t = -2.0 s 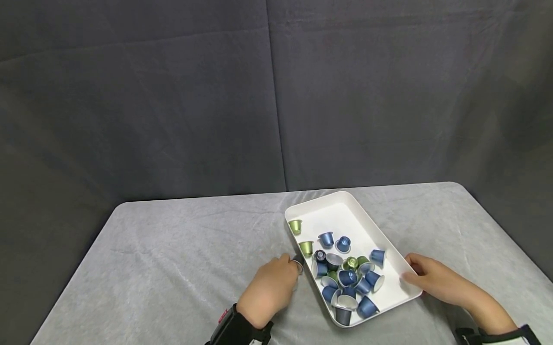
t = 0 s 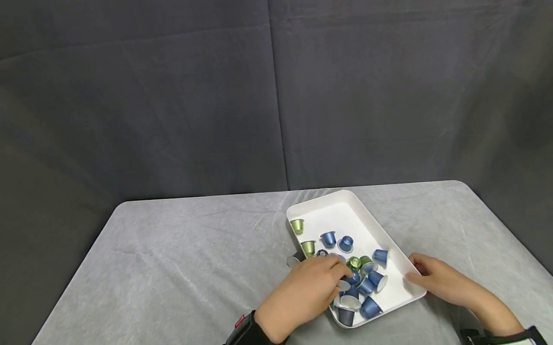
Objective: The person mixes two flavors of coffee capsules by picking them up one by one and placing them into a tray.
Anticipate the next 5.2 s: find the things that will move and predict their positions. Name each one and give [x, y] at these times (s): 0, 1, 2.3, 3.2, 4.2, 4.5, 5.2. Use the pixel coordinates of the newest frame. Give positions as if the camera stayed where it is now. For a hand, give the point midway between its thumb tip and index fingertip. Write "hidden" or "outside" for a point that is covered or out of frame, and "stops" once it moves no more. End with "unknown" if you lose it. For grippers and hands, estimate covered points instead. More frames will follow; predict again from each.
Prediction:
dark gray coffee capsule: [296, 261] [296, 261] [296, 261] [296, 261] [297, 259] [292, 255] [288, 243]
left hand: [341, 273] [347, 285] [301, 249] [298, 256] [296, 255] [292, 251] [292, 236]

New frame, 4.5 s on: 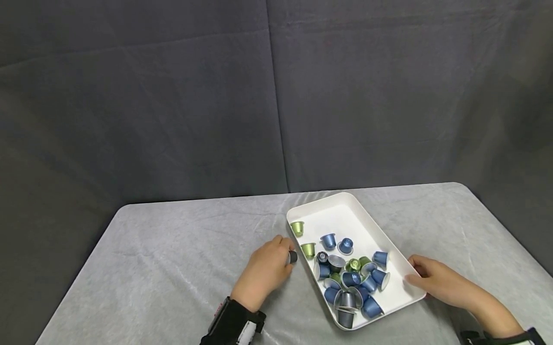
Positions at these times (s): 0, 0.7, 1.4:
dark gray coffee capsule: [292, 257] [288, 244] [304, 232]
left hand: [292, 253] [292, 238] [311, 228]

